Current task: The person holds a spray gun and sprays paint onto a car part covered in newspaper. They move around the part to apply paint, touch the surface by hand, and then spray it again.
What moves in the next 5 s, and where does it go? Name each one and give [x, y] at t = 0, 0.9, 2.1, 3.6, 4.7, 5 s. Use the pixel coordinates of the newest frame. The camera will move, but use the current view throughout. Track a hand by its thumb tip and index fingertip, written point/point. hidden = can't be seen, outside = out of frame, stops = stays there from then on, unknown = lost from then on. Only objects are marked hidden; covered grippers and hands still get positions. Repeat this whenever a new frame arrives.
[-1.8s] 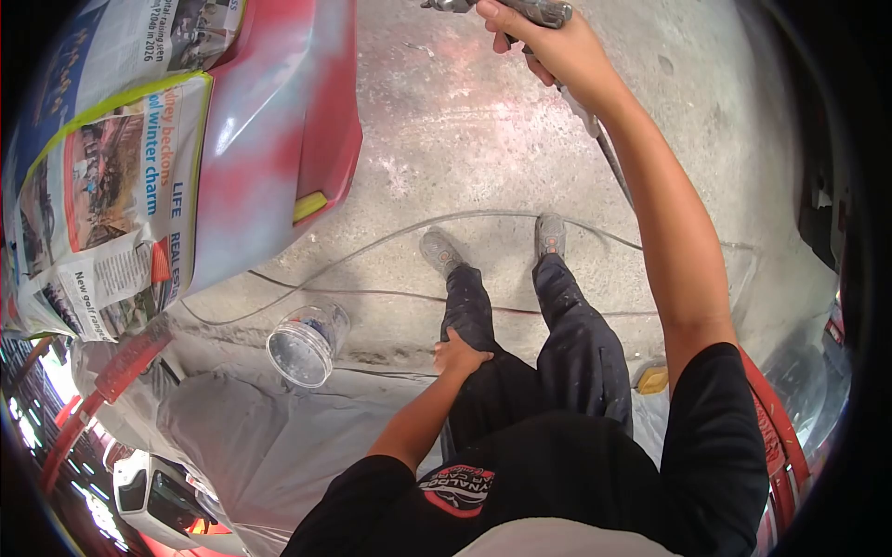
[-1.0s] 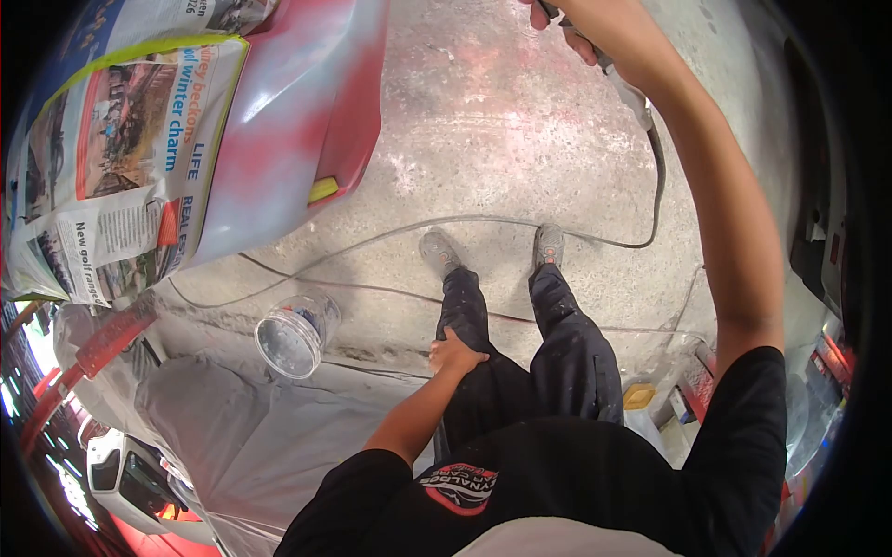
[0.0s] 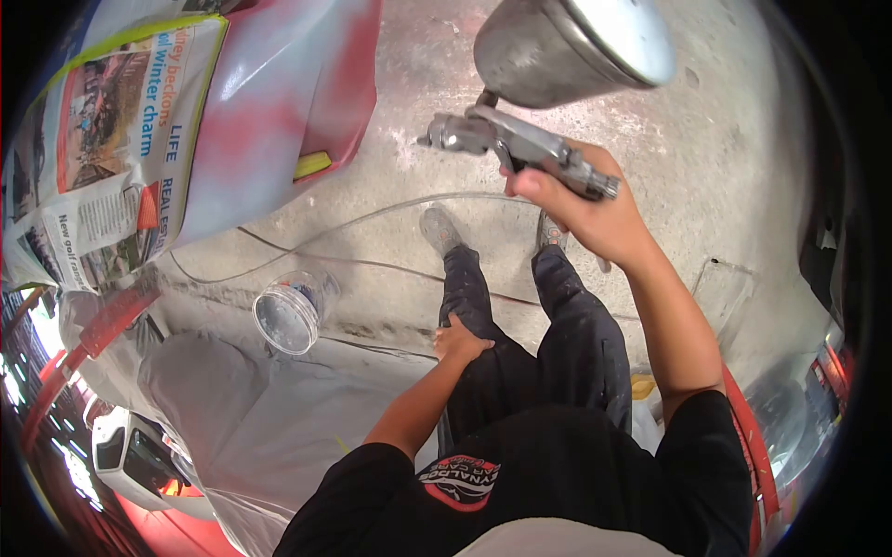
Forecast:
metal spray gun with paint cup: [523, 134] [456, 152] [434, 190] [463, 210] [495, 189] [472, 261]
left hand: [491, 344]/[449, 315] [512, 361]/[470, 334] stops
right hand: [506, 177]/[520, 179] [438, 178]/[462, 187] [417, 217]/[433, 214] [444, 241]/[457, 240] [470, 247]/[484, 233] [461, 323]/[476, 298]

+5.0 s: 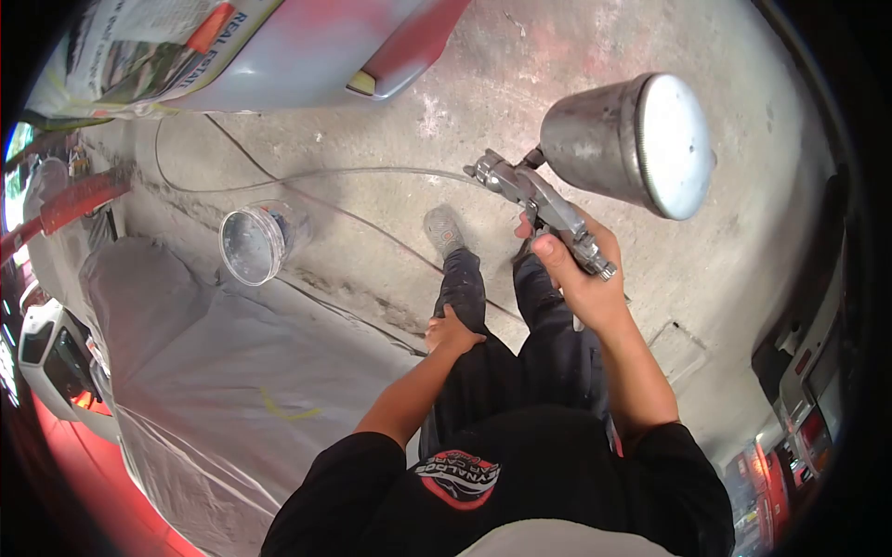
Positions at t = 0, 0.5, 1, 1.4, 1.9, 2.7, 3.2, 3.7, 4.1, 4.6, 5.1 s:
metal spray gun with paint cup: [551, 188] [651, 240] [746, 206] hidden hidden hidden hidden hidden hidden hidden hidden
left hand: [483, 339]/[442, 305] [440, 363]/[442, 364] [444, 367]/[441, 360] [404, 281]/[401, 278] [509, 234]/[497, 240] [552, 150]/[541, 163] [552, 142]/[542, 153] [544, 153]/[534, 165] [562, 99]/[547, 112] unknown
right hand: [527, 240]/[533, 230] [619, 302]/[614, 283] [721, 275]/[690, 262] unknown

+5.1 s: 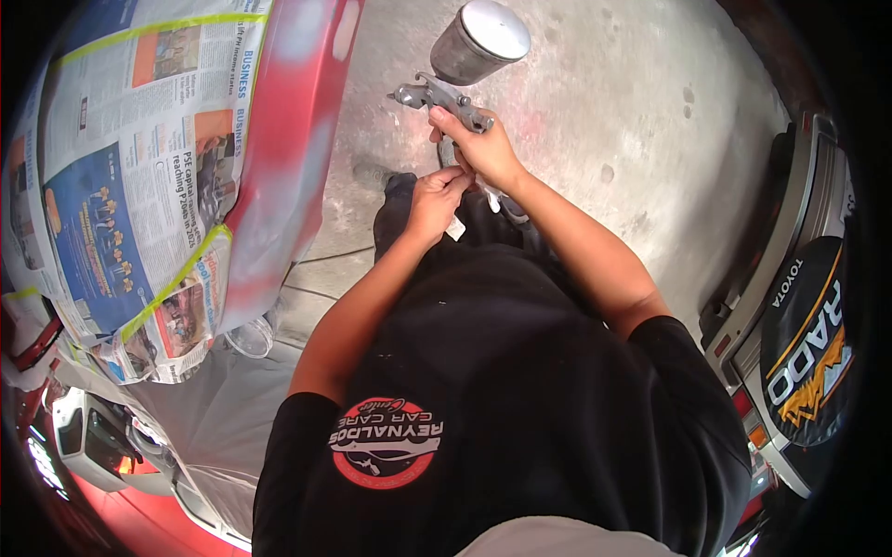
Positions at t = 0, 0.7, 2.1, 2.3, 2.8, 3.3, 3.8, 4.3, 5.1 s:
metal spray gun with paint cup: [452, 93] [434, 74] [476, 70] [489, 83] [484, 99] [460, 82] [446, 65] [485, 31] [473, 30]
left hand: [467, 176]/[476, 179] [382, 282]/[376, 286] [370, 287]/[366, 289] [403, 243]/[399, 239] [475, 164]/[473, 176] [463, 144]/[463, 154] [420, 233]/[402, 200] stops
right hand: [434, 110]/[437, 130] [425, 91]/[434, 99] [473, 88]/[473, 92] [488, 102]/[486, 104] [489, 122]/[477, 120] [463, 101]/[454, 99] [449, 80]/[451, 84] [477, 33]/[475, 46] [466, 44]/[465, 53]

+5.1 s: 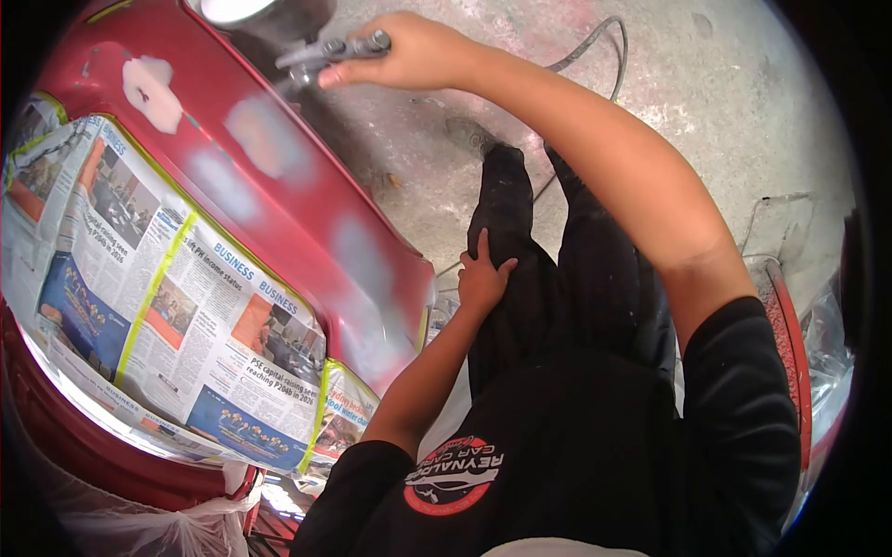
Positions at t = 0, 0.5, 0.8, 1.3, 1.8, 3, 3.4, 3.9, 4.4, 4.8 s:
metal spray gun with paint cup: [318, 50] [351, 88] [335, 71] [335, 82] [328, 75] [317, 115] [305, 117] [231, 84] [164, 87] [333, 153]
right hand: [324, 92]/[358, 74] [370, 128]/[408, 106] [349, 118]/[378, 100] [350, 136]/[368, 110] [340, 113]/[380, 94] [344, 150]/[377, 116] [330, 153]/[371, 120] [221, 135]/[296, 115] [126, 150]/[193, 105] [104, 183]/[151, 122]

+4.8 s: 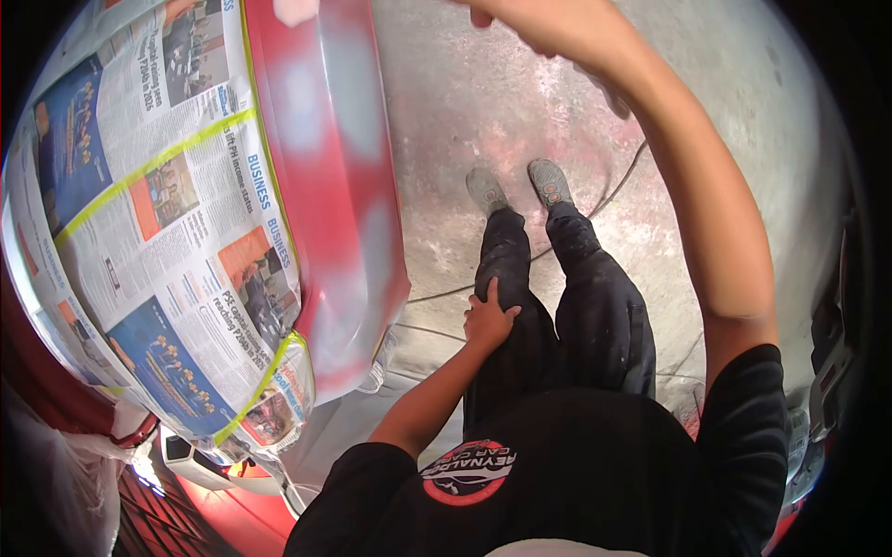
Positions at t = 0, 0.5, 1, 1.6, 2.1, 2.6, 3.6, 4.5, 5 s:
metal spray gun with paint cup: [543, 129] [551, 240] [518, 280] [473, 290] [479, 286] [477, 286] [485, 280] [459, 264] [450, 270]
left hand: [518, 310]/[490, 278] [541, 349]/[510, 319] [561, 372]/[535, 346] [567, 379]/[542, 356] unknown
right hand: outside [541, 272]/[542, 239] [519, 304]/[521, 292] [478, 312]/[483, 297] [481, 310]/[488, 298] [482, 308]/[486, 292] [490, 303]/[496, 288] [457, 285]/[462, 282] [447, 289]/[454, 288]

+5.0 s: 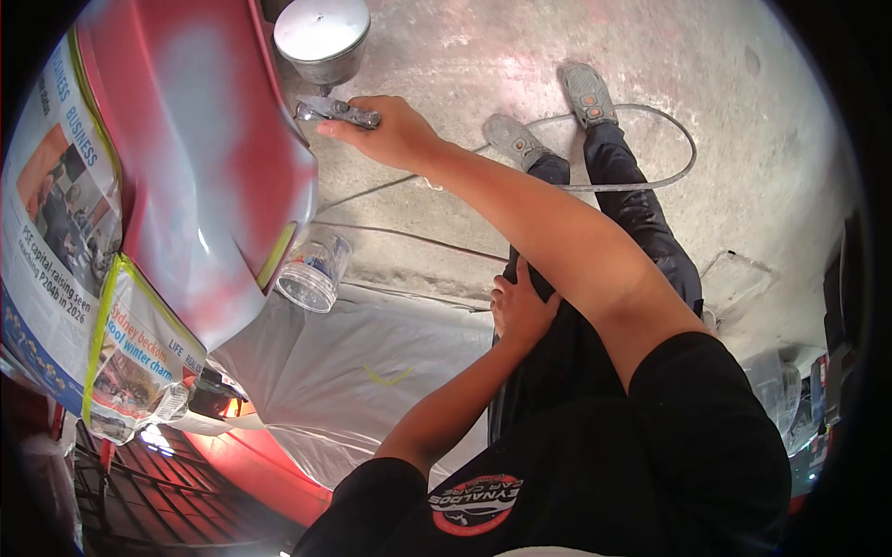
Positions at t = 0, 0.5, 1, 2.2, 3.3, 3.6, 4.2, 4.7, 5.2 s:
metal spray gun with paint cup: [330, 102] [314, 102] [354, 58] hidden hidden hidden hidden hidden hidden
left hand: [556, 296]/[519, 257] [552, 298]/[518, 268] [551, 294]/[511, 256] [501, 295]/[494, 274] [527, 133]/[524, 157] [502, 5]/[502, 66] [452, 24]/[460, 81] [458, 35]/[461, 85] [490, 37]/[487, 86]
right hand: [321, 133]/[348, 138] [303, 131]/[328, 133] [335, 83]/[354, 84] unknown

